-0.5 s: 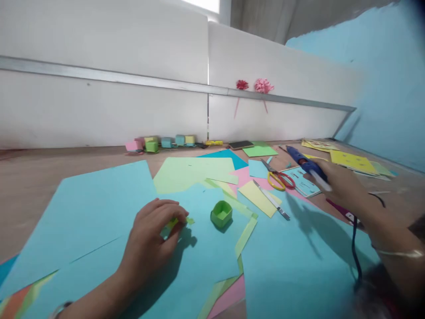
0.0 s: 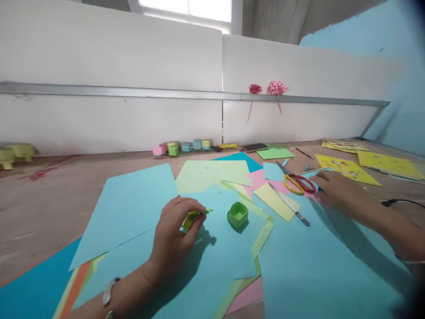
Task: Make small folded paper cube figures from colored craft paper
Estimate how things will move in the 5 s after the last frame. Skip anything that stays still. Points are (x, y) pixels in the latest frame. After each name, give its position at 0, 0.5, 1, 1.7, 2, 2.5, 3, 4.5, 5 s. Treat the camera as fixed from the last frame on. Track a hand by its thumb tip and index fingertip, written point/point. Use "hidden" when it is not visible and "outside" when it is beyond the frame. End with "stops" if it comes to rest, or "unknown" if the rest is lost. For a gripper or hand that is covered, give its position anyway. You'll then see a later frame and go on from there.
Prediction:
green folded paper cube: (238, 214) (231, 205) (213, 218) (216, 230) (216, 227) (221, 224) (215, 222) (219, 226) (220, 229)
yellow paper cube with green tabs: (193, 219) (195, 228) hidden hidden hidden hidden hidden hidden (200, 248)
left hand: (199, 213)/(202, 213) (201, 219)/(209, 222) (206, 218)/(210, 217) (213, 222)/(217, 224) (212, 222)/(213, 229) (213, 232)/(214, 226) (207, 230)/(214, 227) (219, 234)/(215, 236) (194, 206)/(196, 208)
right hand: (316, 188)/(308, 186) (237, 213)/(229, 205) (218, 221)/(208, 205) (221, 222)/(210, 217) (222, 224)/(210, 219) (223, 221)/(212, 213) (218, 224)/(209, 206) (226, 226)/(214, 225) (227, 225)/(218, 225)

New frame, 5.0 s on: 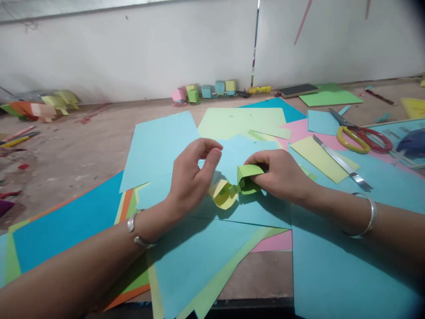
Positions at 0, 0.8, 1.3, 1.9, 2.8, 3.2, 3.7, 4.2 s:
green folded paper cube: (249, 178) (251, 173) (265, 154) (260, 165) (264, 153) (263, 155) (252, 159) (254, 158)
yellow paper cube with green tabs: (224, 194) (224, 195) (237, 166) (233, 187) (235, 167) (242, 173) (228, 161) (233, 161)
left hand: (217, 150)/(220, 153) (213, 153)/(215, 150) (214, 156)/(216, 151) (224, 155)/(228, 153) (243, 185)/(241, 158) (253, 184)/(247, 170) (232, 170)/(231, 155) (234, 170)/(233, 157)
right hand: (255, 177)/(245, 175) (251, 171)/(244, 165) (261, 153)/(263, 136) (256, 163)/(255, 145) (268, 154)/(262, 145) (271, 158)/(260, 147) (253, 178)/(243, 132) (255, 167)/(244, 139)

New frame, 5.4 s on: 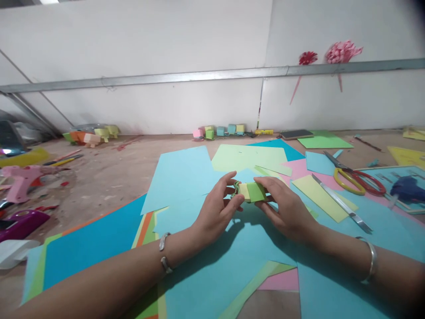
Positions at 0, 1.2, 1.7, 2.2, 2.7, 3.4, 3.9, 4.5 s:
green folded paper cube: (256, 191) (254, 193) (250, 196) (247, 194) (250, 197) (250, 195) (251, 193) (246, 198)
left hand: (240, 193)/(237, 175) (229, 196)/(233, 192) (246, 198)/(243, 181) (247, 197)/(244, 185) (249, 200)/(249, 189) (255, 210)/(258, 184) (249, 202)/(249, 183) (236, 202)/(239, 184)
right hand: (260, 199)/(252, 182) (262, 199)/(250, 188) (257, 206)/(247, 189) (254, 206)/(245, 186) (256, 203)/(246, 185) (255, 204)/(250, 183) (255, 203)/(251, 183) (250, 218)/(247, 186)

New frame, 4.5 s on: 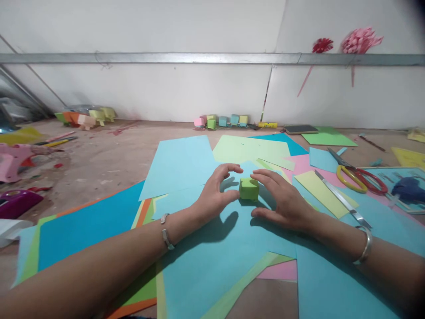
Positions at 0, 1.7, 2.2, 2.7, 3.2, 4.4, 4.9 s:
blue hot glue gun: (408, 189) hidden hidden (315, 218) (300, 211) (298, 238) hidden
green folded paper cube: (248, 190) (244, 182) (241, 179) (242, 180) (243, 182) (246, 183) (250, 188)
left hand: (239, 193)/(243, 175) (256, 188)/(248, 178) (253, 187)/(244, 179) (254, 189)/(244, 182) (255, 190)/(246, 183) (254, 190)/(254, 191) (255, 195)/(257, 196)

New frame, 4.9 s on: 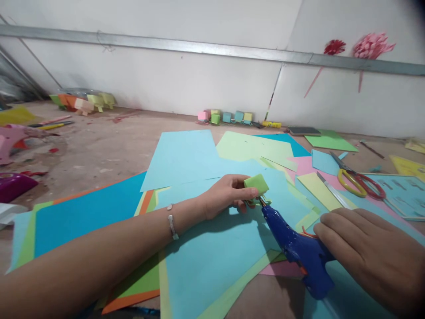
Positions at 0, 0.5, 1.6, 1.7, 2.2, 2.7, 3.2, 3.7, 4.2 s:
blue hot glue gun: hidden hidden (297, 189) (312, 188) (412, 189) outside hidden hidden hidden
green folded paper cube: (256, 186) (258, 184) (266, 197) (262, 193) (247, 177) (246, 181) (239, 112) (226, 122) (227, 122)
left hand: (263, 193)/(263, 194) (268, 189)/(267, 187) (281, 208)/(276, 198) (277, 203)/(272, 195) (254, 190)/(246, 170) (246, 194)/(248, 169) (243, 187)/(247, 170) (259, 192)/(255, 196) (259, 194)/(254, 195)

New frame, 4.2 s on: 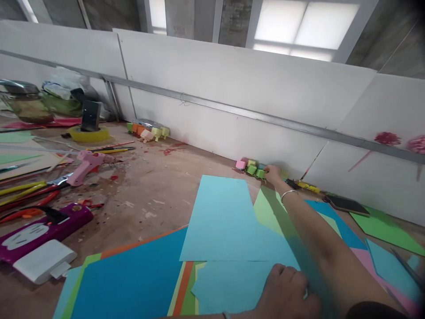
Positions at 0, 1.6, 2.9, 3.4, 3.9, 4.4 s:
green folded paper cube: (261, 174) hidden (271, 215) (265, 215) (265, 219) (264, 218)
left hand: (310, 300)/(303, 300) (310, 290)/(305, 300) (272, 212)/(270, 205) (274, 212)/(273, 209) (261, 205)/(270, 214) (260, 204)/(271, 215)

